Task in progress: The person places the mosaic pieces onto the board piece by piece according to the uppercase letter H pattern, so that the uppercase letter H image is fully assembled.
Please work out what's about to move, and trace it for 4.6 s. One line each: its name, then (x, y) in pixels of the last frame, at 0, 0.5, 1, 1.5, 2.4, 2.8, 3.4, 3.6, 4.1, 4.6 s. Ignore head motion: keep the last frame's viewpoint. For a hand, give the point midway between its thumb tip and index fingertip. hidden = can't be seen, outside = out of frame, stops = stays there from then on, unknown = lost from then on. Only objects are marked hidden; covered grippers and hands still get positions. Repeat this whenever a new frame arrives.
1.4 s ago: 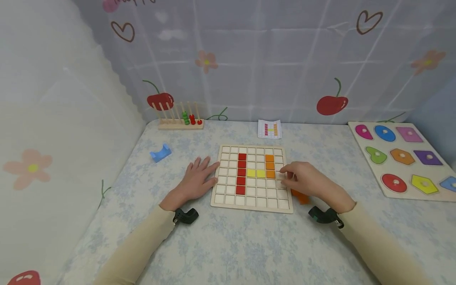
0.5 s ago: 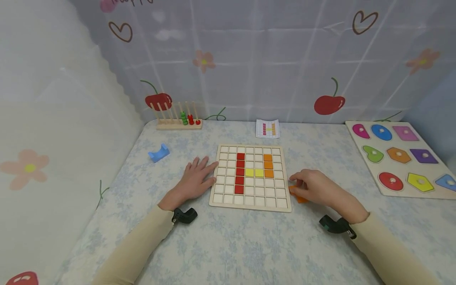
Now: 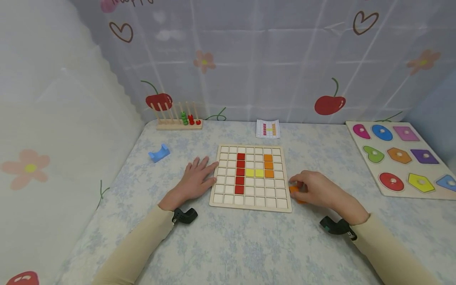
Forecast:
orange square mosaic tile: (294, 190) (294, 190) (294, 188) (294, 187) (279, 181) (273, 181) (271, 182) stops
right hand: (292, 190) (293, 191) (293, 189) (294, 189) (279, 183) (273, 182) (271, 182) stops

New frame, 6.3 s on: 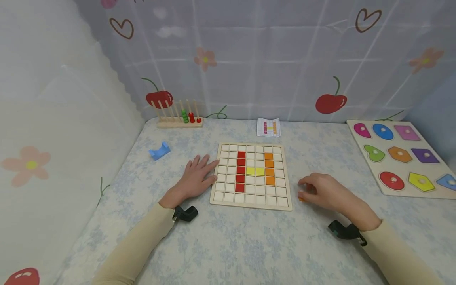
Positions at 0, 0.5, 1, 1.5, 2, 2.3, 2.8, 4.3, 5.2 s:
orange square mosaic tile: (302, 198) (302, 196) (304, 196) (304, 195) (303, 195) (303, 195) (303, 195) (275, 187) (272, 189)
right hand: (300, 191) (302, 192) (302, 198) (304, 197) (304, 197) (304, 197) (304, 197) (276, 189) (273, 192)

